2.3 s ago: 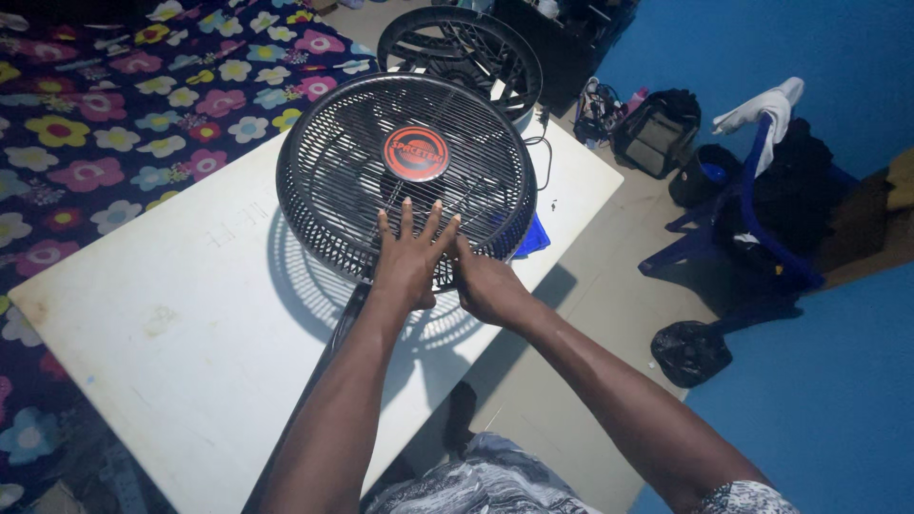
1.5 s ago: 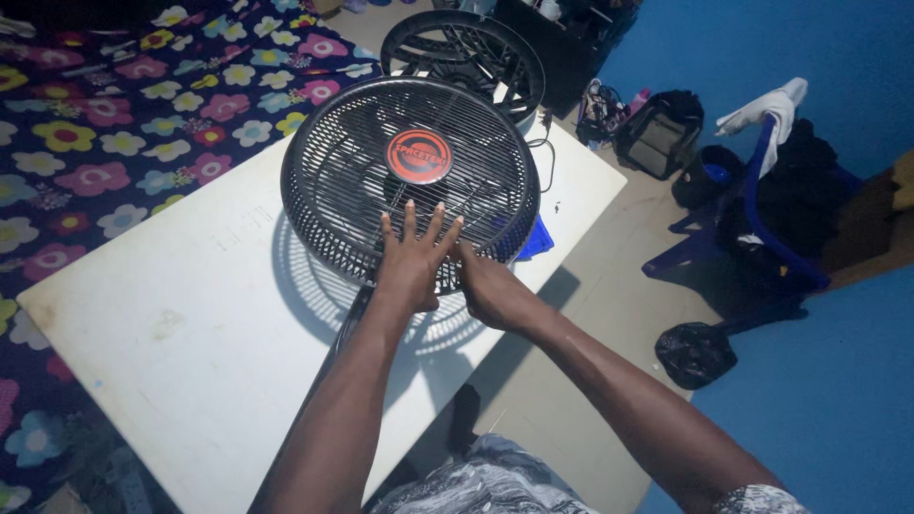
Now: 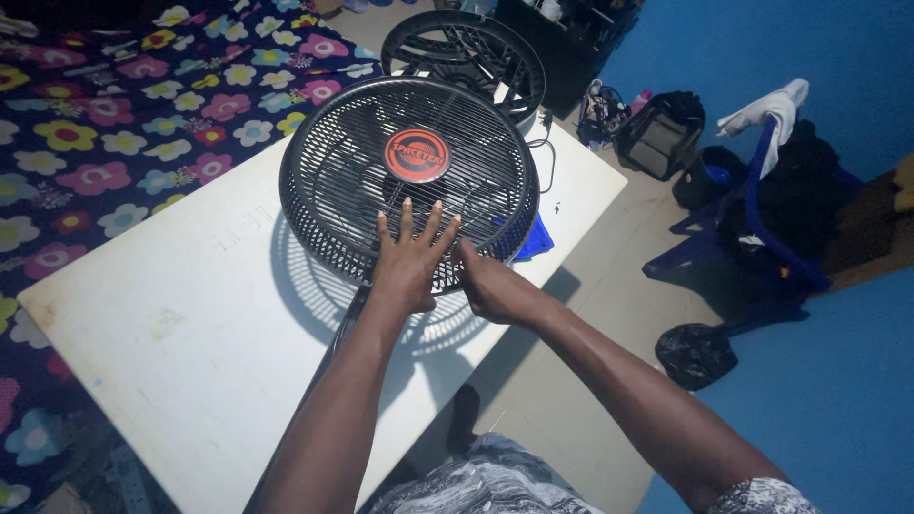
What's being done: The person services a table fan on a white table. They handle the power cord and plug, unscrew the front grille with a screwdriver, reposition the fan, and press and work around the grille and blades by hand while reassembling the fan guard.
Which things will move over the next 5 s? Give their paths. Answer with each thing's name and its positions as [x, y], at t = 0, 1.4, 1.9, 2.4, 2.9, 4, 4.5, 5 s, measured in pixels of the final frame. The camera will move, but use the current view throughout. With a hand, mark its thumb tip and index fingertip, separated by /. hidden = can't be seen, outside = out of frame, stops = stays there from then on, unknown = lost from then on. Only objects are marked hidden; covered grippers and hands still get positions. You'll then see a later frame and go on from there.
right hand: [467, 281]/[460, 252] [473, 284]/[455, 243] [459, 264]/[463, 231] [463, 270]/[460, 237] [469, 284]/[447, 235] [464, 277]/[458, 236] [462, 276]/[452, 232] [474, 282]/[458, 234]

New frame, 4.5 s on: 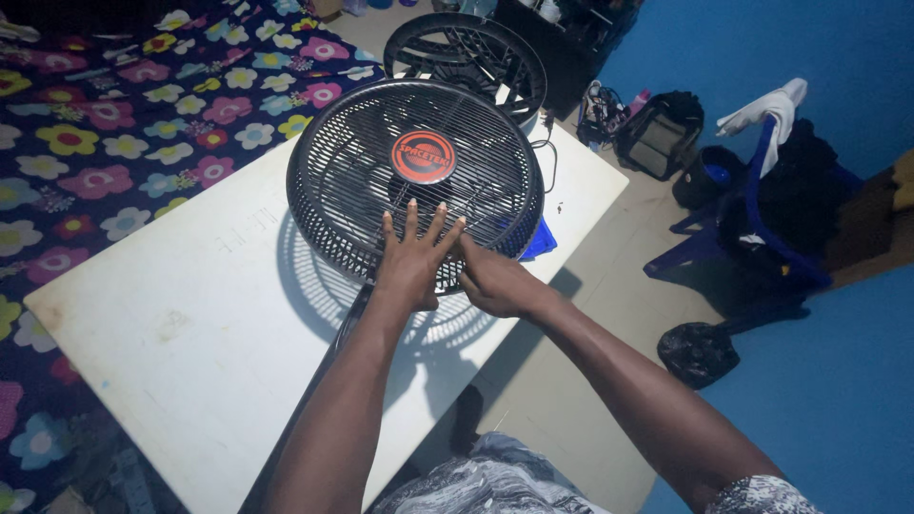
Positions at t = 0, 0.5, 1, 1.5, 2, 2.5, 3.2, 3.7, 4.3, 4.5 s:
right hand: [466, 277]/[455, 234] [478, 282]/[462, 235] [464, 271]/[462, 242] [475, 282]/[445, 230] [471, 282]/[461, 238] [461, 270]/[454, 233] [462, 280]/[448, 227] [473, 285]/[461, 242] [465, 276]/[463, 254] [470, 280]/[465, 256]

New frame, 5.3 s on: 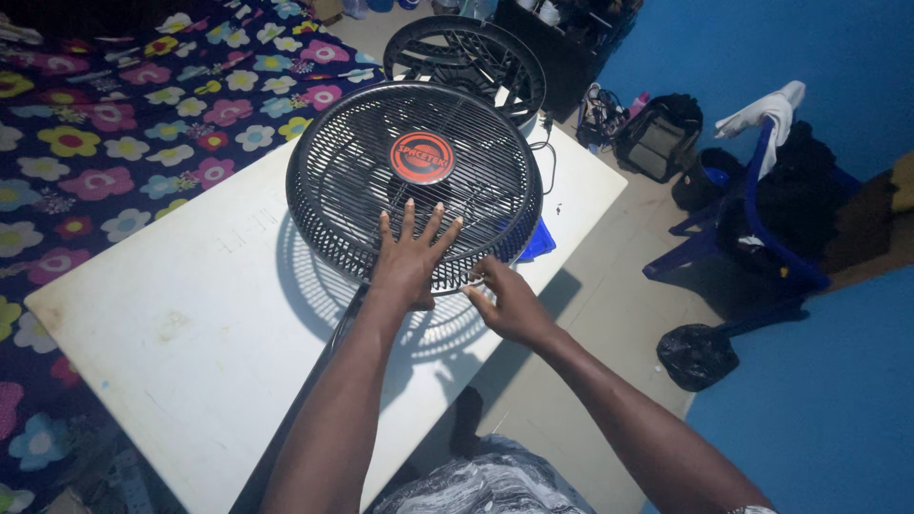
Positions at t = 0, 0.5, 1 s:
right hand: [468, 289]/[476, 275] [464, 291]/[460, 284] [466, 283]/[462, 277]

